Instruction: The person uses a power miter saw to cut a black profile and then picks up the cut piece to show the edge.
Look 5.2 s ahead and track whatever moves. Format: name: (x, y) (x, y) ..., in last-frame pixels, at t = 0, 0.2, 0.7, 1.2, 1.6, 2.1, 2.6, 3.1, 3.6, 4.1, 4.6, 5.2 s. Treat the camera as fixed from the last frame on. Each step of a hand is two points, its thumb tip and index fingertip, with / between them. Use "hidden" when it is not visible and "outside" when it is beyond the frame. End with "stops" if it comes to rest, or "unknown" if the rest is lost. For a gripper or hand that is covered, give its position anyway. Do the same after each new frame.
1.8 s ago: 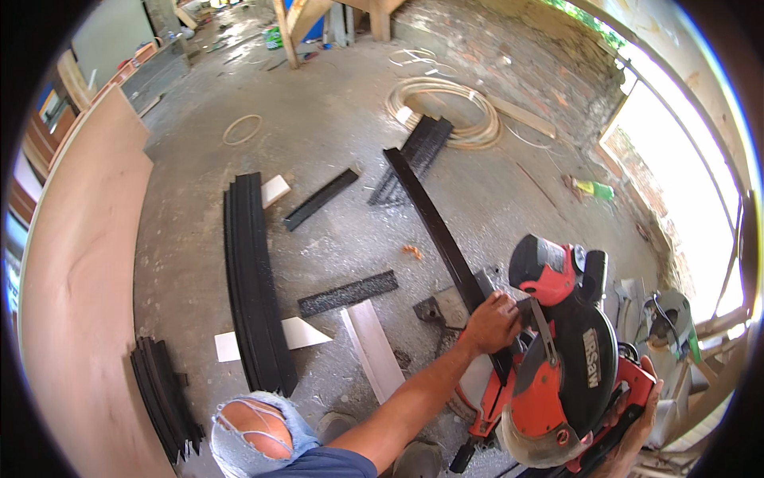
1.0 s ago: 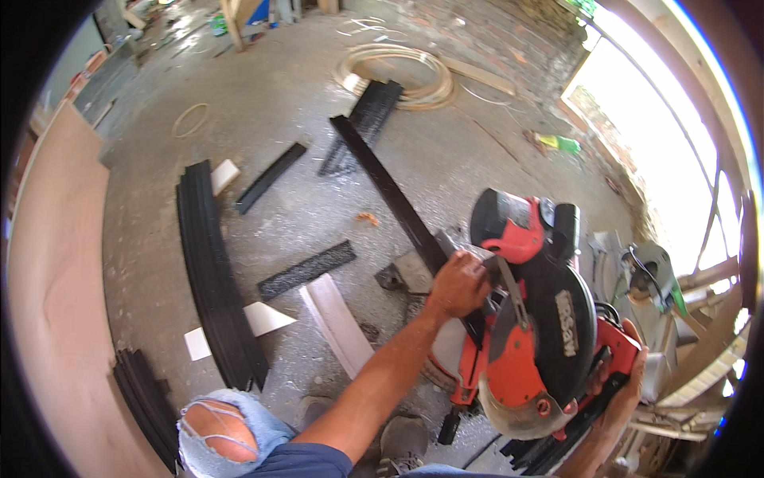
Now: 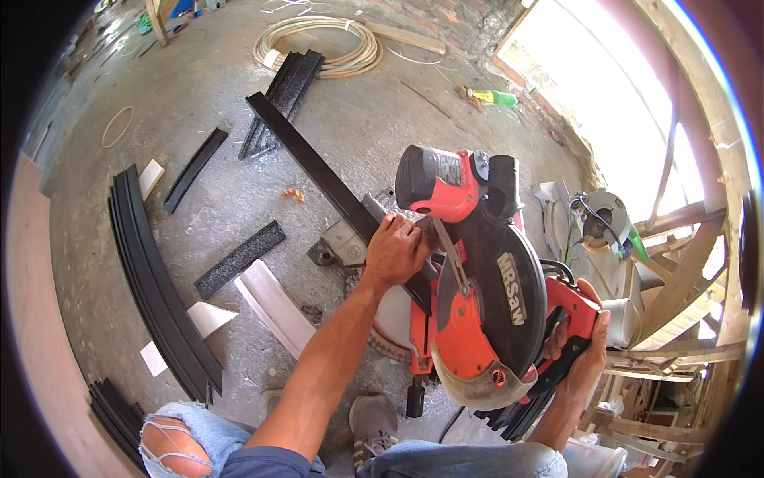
red and black miter saw: (482, 299) (482, 300) (480, 304) (479, 306) (479, 307) (479, 307) (478, 308) (478, 309) (478, 309) stops
right hand: (613, 310)/(583, 282) (611, 312)/(582, 284) (608, 320)/(579, 290) (607, 324)/(579, 293) (606, 326)/(579, 295) (606, 327)/(579, 296) (604, 328)/(578, 297) (603, 331)/(579, 298) (602, 334)/(576, 302) (599, 340)/(577, 304) (595, 344)/(575, 309) (591, 353)/(572, 315)

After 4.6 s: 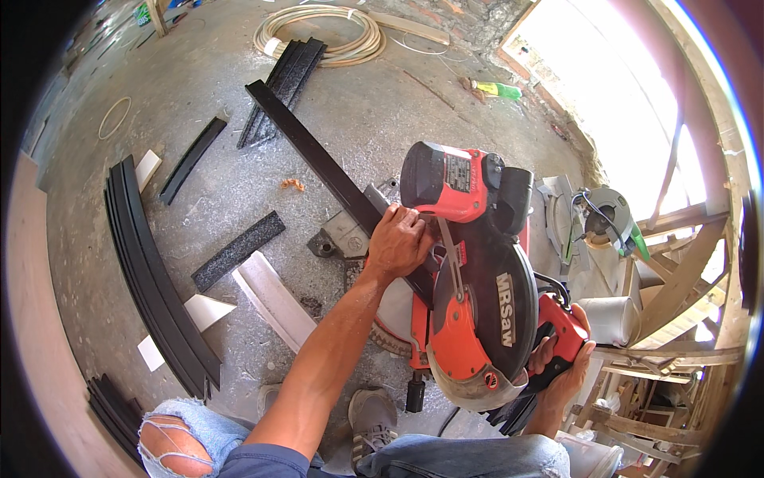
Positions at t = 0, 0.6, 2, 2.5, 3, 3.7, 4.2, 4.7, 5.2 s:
red and black miter saw: (479, 307) (478, 309) (485, 300) (470, 316) (494, 292) (470, 315) (495, 274) (492, 236) (497, 225)
left hand: (428, 232)/(421, 227) (429, 232)/(422, 226) (428, 231)/(423, 222) (429, 231)/(431, 218) (428, 231)/(422, 226) (430, 232)/(430, 219) (424, 229)/(418, 225) (419, 225)/(409, 224) (402, 221)/(399, 211)
right hand: (598, 343)/(578, 306) (594, 351)/(575, 312) (609, 331)/(584, 297) (575, 367)/(562, 327) (620, 312)/(593, 280) (574, 368)/(561, 327) (631, 273)/(593, 250) (604, 166)/(584, 180) (594, 135)/(578, 153)

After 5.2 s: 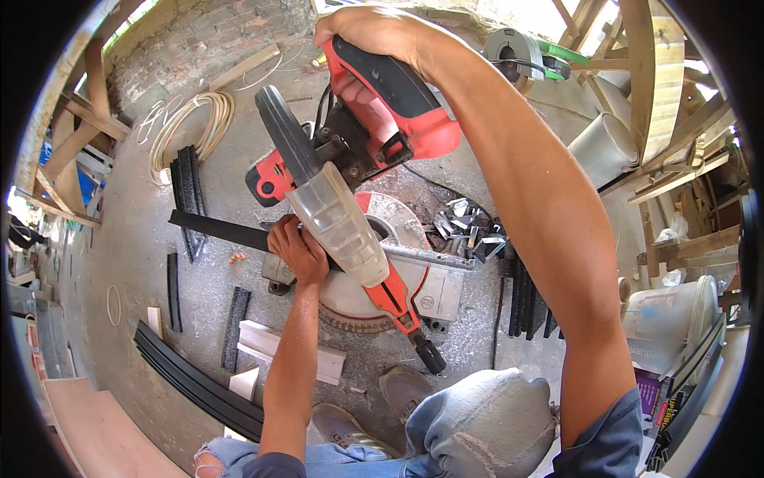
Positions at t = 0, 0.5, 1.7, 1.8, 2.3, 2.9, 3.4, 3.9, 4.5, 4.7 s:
long black profile: (248, 237) (250, 233) (29, 266) (28, 270) hidden (33, 269) stops
red and black miter saw: (338, 179) (319, 186) (346, 162) (342, 165) (223, 232) (155, 262) stops
left hand: (305, 228)/(301, 221) (279, 242)/(262, 251) (92, 290)/(78, 305) (88, 293)/(74, 307) (80, 303)/(58, 312) (83, 314)/(67, 315) stops
right hand: (318, 34)/(328, 60) (336, 40)/(348, 70) (379, 35)/(400, 42) (375, 37)/(396, 39) (245, 108)/(261, 79) (253, 347)/(266, 316) (261, 341)/(269, 307) (260, 342)/(270, 309) stops

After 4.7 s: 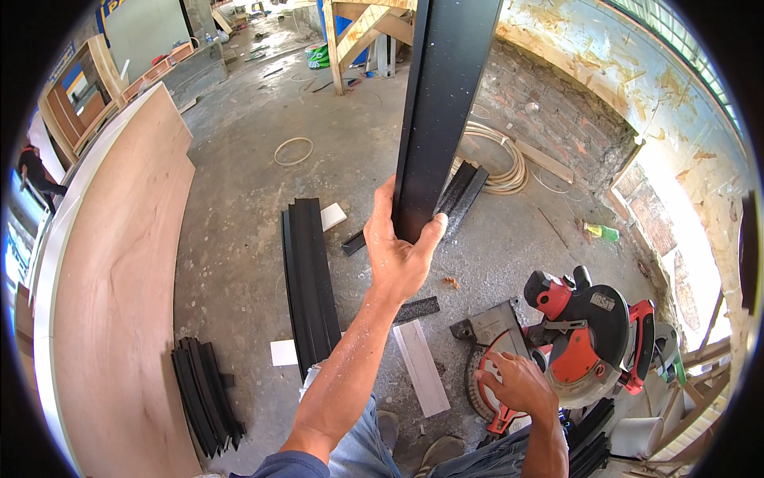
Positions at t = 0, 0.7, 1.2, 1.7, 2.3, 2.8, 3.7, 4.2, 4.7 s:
long black profile: (438, 111) (439, 112) (439, 111) (440, 110) (440, 110) (439, 109) (485, 83) (453, 80) (430, 58)
left hand: (438, 219)/(412, 179) (441, 216)/(415, 179) (441, 216)/(415, 179) (441, 215)/(414, 178) (439, 217)/(413, 178) (439, 216)/(413, 178) (457, 206)/(428, 164) (434, 204)/(397, 161) (423, 202)/(390, 159)
right hand: (479, 373)/(492, 362) (480, 374)/(493, 364) (481, 375)/(494, 363) (482, 374)/(496, 364) (482, 375)/(497, 366) (483, 375)/(495, 365) (497, 375)/(498, 355) (512, 374)/(510, 358) (510, 373)/(508, 358)

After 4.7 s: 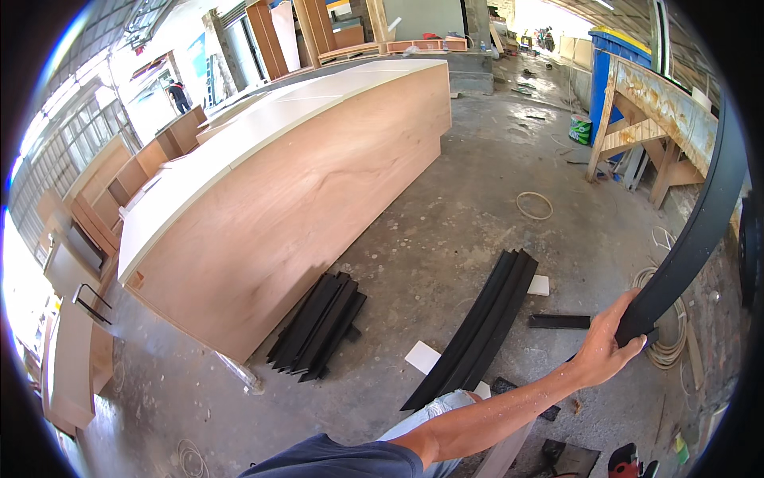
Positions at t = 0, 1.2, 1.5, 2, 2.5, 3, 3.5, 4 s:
long black profile: (702, 237) (657, 196) (656, 197) (658, 197) (657, 196) (657, 200) (671, 208) (657, 216)
left hand: (640, 338)/(641, 290) (633, 317)/(622, 270) (634, 317)/(624, 272) (634, 316)/(624, 271) (634, 318)/(624, 271) (633, 320)/(626, 273) (637, 330)/(633, 281) (639, 335)/(625, 291)

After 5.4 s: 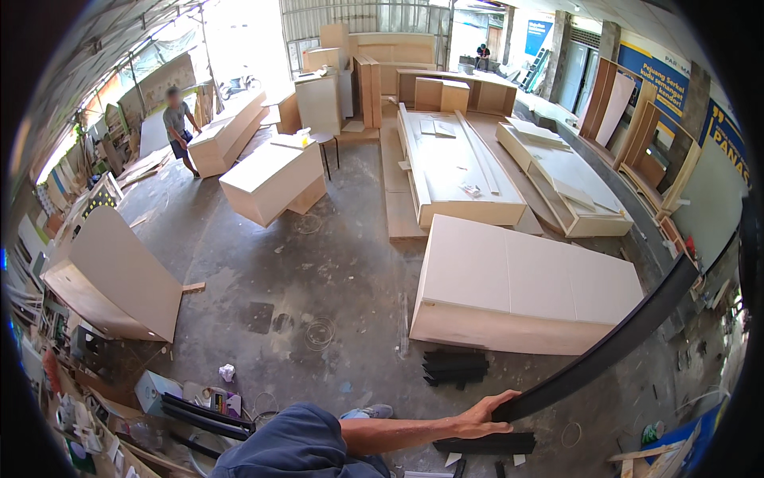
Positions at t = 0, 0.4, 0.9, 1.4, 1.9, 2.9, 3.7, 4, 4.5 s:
long black profile: (603, 358) (592, 331) (580, 317) (578, 295) (556, 272) (546, 261) (556, 297) (548, 320) (570, 356)
left hand: (512, 427)/(526, 397) (498, 399)/(512, 370) (494, 376)/(506, 350) (490, 361)/(503, 335) (476, 341)/(486, 313) (467, 334)/(476, 307) (478, 365)/(485, 339) (476, 386)/(486, 361) (491, 415)/(504, 393)
right hand: (432, 435)/(429, 432) (427, 424)/(423, 421) (428, 423)/(424, 419) (424, 422)/(420, 417) (373, 367)/(356, 327) (394, 357)/(384, 335) (445, 396)/(471, 388) (438, 387)/(462, 385) (469, 404)/(478, 401)

